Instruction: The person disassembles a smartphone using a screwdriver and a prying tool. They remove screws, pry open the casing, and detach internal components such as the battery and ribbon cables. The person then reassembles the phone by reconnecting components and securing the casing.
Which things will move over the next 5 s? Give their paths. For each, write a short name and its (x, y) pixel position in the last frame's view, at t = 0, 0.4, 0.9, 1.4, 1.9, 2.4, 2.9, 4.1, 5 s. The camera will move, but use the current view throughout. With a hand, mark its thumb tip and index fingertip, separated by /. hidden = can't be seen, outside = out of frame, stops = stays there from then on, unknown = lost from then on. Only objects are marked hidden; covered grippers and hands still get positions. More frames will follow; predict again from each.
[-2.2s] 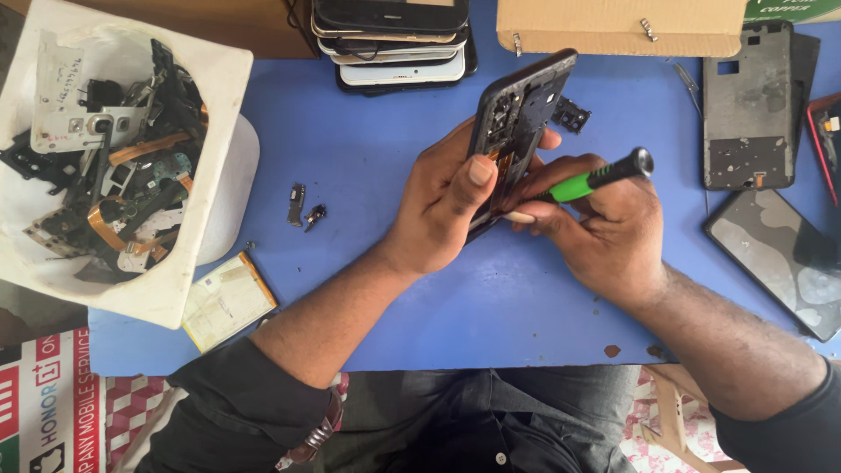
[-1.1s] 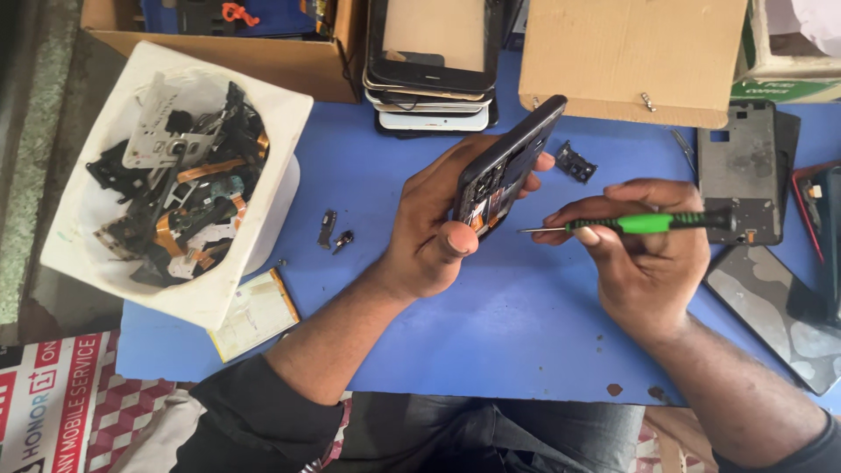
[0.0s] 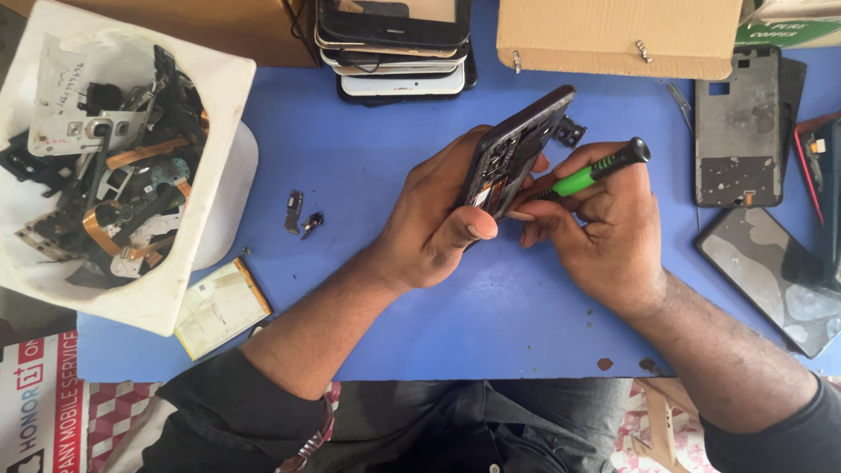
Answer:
black smartphone with exposed internals: (515, 152) (505, 161) (507, 181) (527, 201) (531, 199) (528, 197) (521, 198) (524, 205) (509, 200)
green and black screwdriver: (578, 180) (569, 204) (572, 250) (558, 294) (561, 307) (571, 240) (551, 264) (546, 275) (567, 214)
left hand: (477, 231)/(526, 163) (458, 224)/(524, 156) (451, 253)/(527, 157) (472, 292)/(540, 165) (482, 296)/(544, 164) (480, 290)/(554, 176) (479, 297)/(548, 169) stops
right hand: (533, 200)/(573, 166) (525, 214)/(566, 190) (527, 241)/(560, 233) (519, 266)/(543, 267) (522, 274)/(536, 266) (528, 238)/(544, 231) (516, 251)/(534, 244) (516, 259)/(532, 250) (526, 224)/(531, 225)

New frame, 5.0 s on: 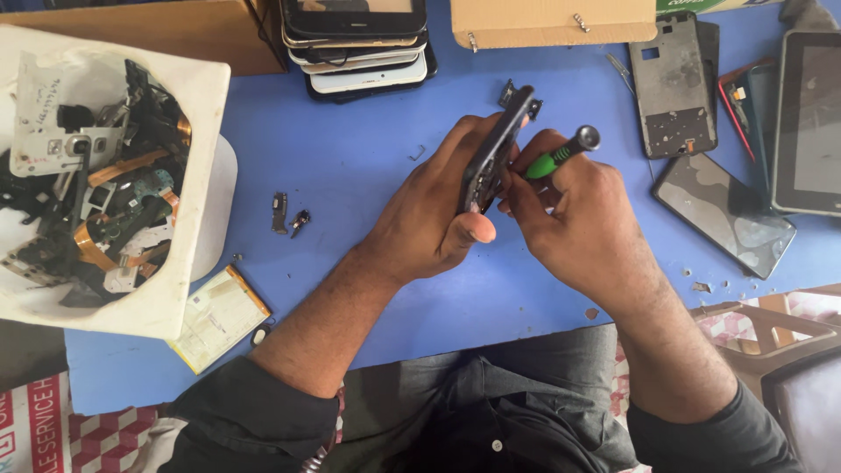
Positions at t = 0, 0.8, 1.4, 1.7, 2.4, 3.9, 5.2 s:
black smartphone with exposed internals: (494, 151) (479, 140) (472, 145) (483, 153) (490, 154) (485, 156) (480, 153)
green and black screwdriver: (543, 166) (531, 149) (519, 142) (539, 160) (558, 226) (545, 176) (607, 207)
left hand: (480, 235)/(519, 128) (470, 208)/(504, 110) (478, 182)/(493, 111) (498, 201)/(506, 129) (503, 212)/(520, 134) (500, 204)/(512, 126) (499, 171)/(513, 139)
right hand: (509, 180)/(513, 181) (510, 166)/(548, 90) (508, 165)/(529, 61) (523, 175)/(572, 95) (533, 220)/(588, 214) (526, 187)/(568, 124) (577, 204)/(663, 187)

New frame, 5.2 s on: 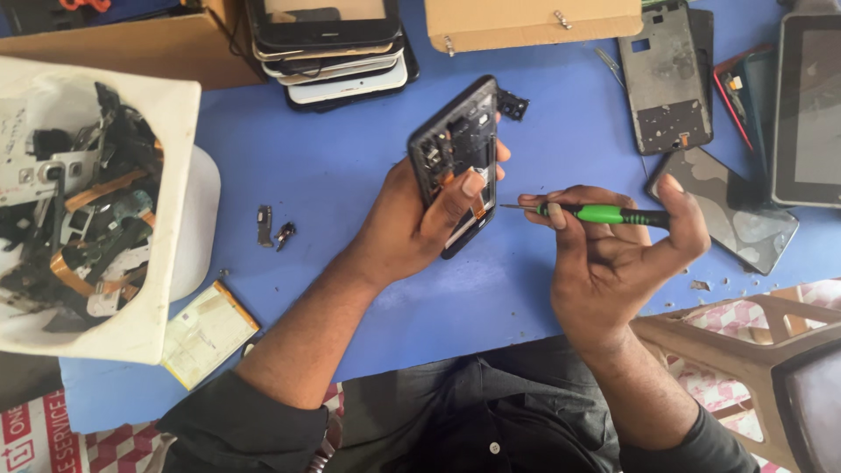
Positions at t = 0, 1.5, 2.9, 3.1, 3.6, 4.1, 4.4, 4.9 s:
black smartphone with exposed internals: (461, 160) (488, 166) (481, 158) (481, 157) (479, 156) (485, 160) (484, 160) (481, 153)
green and black screwdriver: (594, 213) (537, 208) (520, 187) (514, 185) (512, 187) (513, 263) (524, 238) (519, 187)
left hand: (480, 180)/(496, 144) (493, 191)/(522, 169) (488, 173)/(511, 156) (487, 173)/(510, 161) (488, 170)/(511, 163) (485, 173)/(511, 154) (485, 173)/(511, 159) (486, 170)/(506, 170)
right hand: (564, 209)/(650, 192) (508, 216)/(583, 155) (489, 205)/(545, 135) (485, 201)/(539, 127) (481, 206)/(535, 132) (481, 253)/(535, 248) (491, 233)/(557, 213) (490, 202)/(550, 131)

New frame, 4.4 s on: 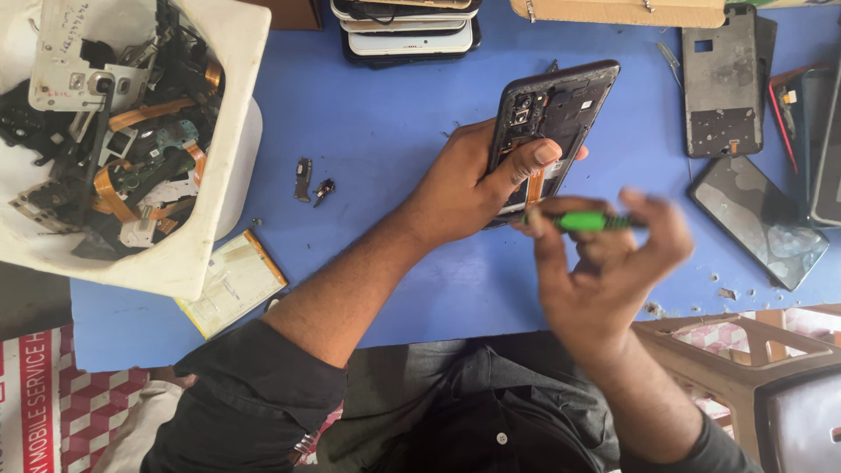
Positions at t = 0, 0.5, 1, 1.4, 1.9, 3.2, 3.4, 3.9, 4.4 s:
green and black screwdriver: (580, 222) (581, 170) (567, 177) (564, 179) (565, 213) (553, 274) (552, 278) (581, 244) (566, 240)
left hand: (555, 149)/(570, 142) (556, 146)/(563, 153) (557, 151)/(546, 162) (555, 153)/(547, 158) (555, 152)/(566, 151) stops
right hand: (540, 215)/(622, 198) (546, 182)/(626, 115) (534, 194)/(608, 127) (533, 199)/(603, 135) (526, 219)/(609, 180) (536, 261)/(580, 275) (535, 267)/(572, 283) (567, 246)/(606, 235) (540, 247)/(544, 220)

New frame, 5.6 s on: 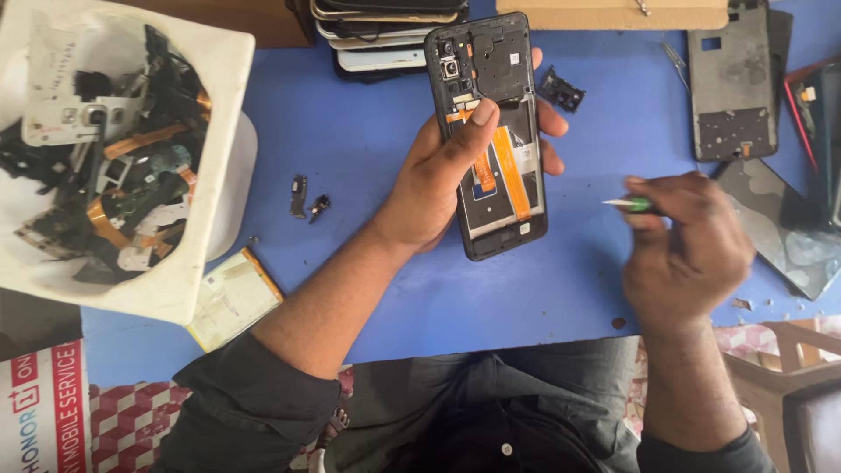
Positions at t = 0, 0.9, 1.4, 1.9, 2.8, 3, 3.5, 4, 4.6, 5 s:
black smartphone with exposed internals: (489, 134) (482, 118) (509, 138) (526, 153) (534, 169) (532, 166) (526, 165) (522, 167) (511, 159) (504, 150)
green and black screwdriver: (657, 205) (564, 306) (525, 300) (507, 304) (547, 247) (538, 244) (513, 226) (513, 236) (531, 246) (529, 258)
left hand: (482, 111)/(528, 66) (398, 113)/(523, 62) (463, 165)/(546, 126) (489, 163)/(553, 152) (504, 149)/(553, 199) (510, 147)/(552, 199) (510, 137)/(520, 197) (500, 135)/(538, 192) (477, 121)/(543, 152) (471, 118)/(557, 119)
right hand: (624, 204)/(636, 193) (518, 256)/(538, 233) (462, 276)/(482, 246) (461, 270)/(483, 254) (528, 254)/(508, 245) (525, 248)/(502, 242) (495, 241)/(489, 239) (528, 237)/(494, 240) (532, 249)/(498, 244) (532, 260)/(497, 249)

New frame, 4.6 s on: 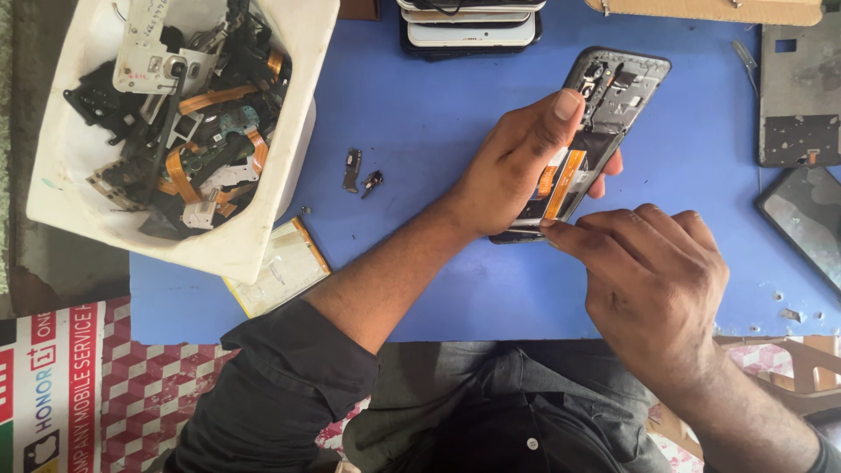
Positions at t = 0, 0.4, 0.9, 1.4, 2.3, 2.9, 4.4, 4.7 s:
green and black screwdriver: (591, 236) (592, 247) (590, 262) (620, 201) (629, 180) (623, 204) (601, 229) (601, 219)
left hand: (561, 101)/(612, 141) (555, 97)/(630, 109) (553, 94)/(622, 109) (569, 101)/(642, 129) (575, 105)/(635, 137) (573, 108)/(635, 141) (567, 107)/(639, 134) (563, 99)/(637, 122)
right hand: (590, 239)/(558, 231) (593, 250)/(561, 236) (572, 259)/(559, 243) (598, 196)/(574, 213) (562, 219)/(556, 218) (583, 221)/(555, 225) (567, 231)/(564, 229) (564, 215)/(570, 230)

